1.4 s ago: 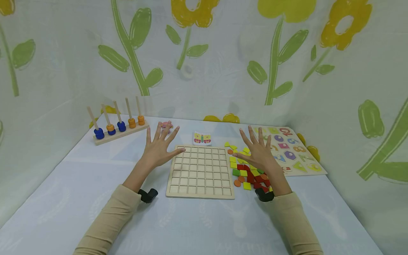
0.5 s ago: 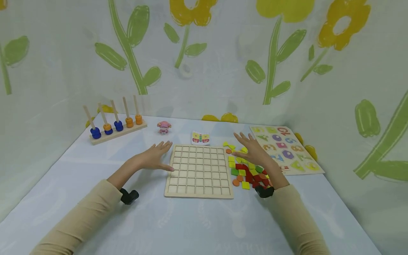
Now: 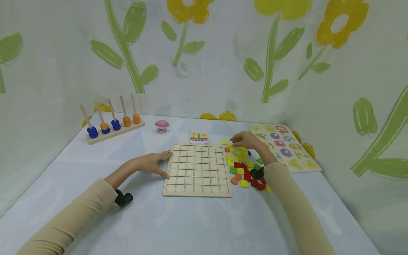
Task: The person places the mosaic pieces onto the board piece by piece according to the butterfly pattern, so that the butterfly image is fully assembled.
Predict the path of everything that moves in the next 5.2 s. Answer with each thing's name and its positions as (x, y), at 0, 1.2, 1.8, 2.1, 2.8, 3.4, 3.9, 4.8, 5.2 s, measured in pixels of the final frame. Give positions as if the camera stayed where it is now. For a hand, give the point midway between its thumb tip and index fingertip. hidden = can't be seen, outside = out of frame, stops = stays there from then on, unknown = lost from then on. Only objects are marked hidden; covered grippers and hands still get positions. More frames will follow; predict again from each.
yellow mosaic tile: (230, 145) (209, 145) (181, 151) (177, 151) stops
right hand: (230, 143) (208, 143) (179, 148) (175, 149) (175, 151) (199, 152) (224, 161) (228, 163) (226, 159)

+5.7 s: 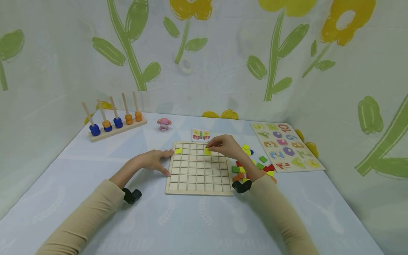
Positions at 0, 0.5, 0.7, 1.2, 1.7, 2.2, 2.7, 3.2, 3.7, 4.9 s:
yellow mosaic tile: (207, 152) (192, 150) (187, 150) stops
yellow mosaic tile: (240, 156) (240, 156) (240, 156) (240, 156) (240, 156) (240, 156) (240, 156) (240, 156) (240, 155) (204, 152)
right hand: (207, 149) (190, 147) (186, 147) (184, 150) (189, 152) (208, 150) (231, 150) (238, 157) (237, 156) (201, 148)

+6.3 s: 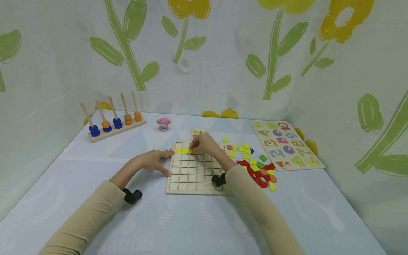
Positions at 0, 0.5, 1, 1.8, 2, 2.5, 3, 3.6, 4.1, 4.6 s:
round orange mosaic tile: (229, 147) (229, 147) (229, 147) (228, 145) (221, 146) (206, 150) (201, 151) stops
right hand: (189, 152) (210, 144) (226, 146) (226, 144) (219, 145) (204, 149) (199, 150) (208, 147) (227, 147) (233, 147)

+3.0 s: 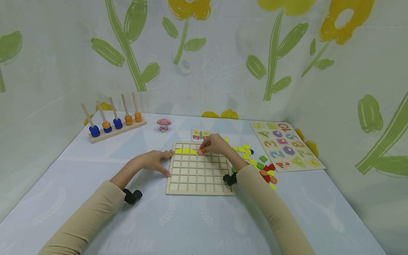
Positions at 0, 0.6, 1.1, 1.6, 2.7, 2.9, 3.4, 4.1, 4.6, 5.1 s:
yellow mosaic tile: hidden hidden hidden (234, 148) (226, 146) (220, 148) (210, 152) stops
right hand: (199, 151) (208, 147) (227, 147) (233, 148) (226, 144) (220, 146) (209, 150) (207, 152) (215, 150) (228, 155)

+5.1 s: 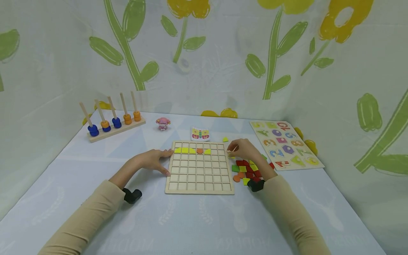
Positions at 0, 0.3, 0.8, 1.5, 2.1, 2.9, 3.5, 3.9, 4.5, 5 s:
yellow mosaic tile: (231, 154) (231, 154) (231, 154) (221, 151) (215, 151) stops
right hand: (227, 154) (230, 156) (232, 154) (220, 149) (214, 149) (222, 145) (237, 144) (230, 140) (226, 142) (230, 141)

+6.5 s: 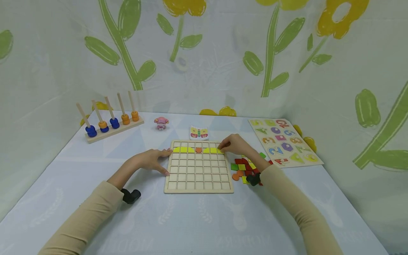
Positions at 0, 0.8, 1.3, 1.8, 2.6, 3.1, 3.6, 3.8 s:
yellow mosaic tile: (242, 167) (242, 167) (241, 167) (242, 167) (222, 159) (197, 158) (179, 155) (176, 155)
right hand: (219, 150) (235, 161) (240, 169) (241, 168) (220, 158) (195, 157) (176, 153) (174, 152)

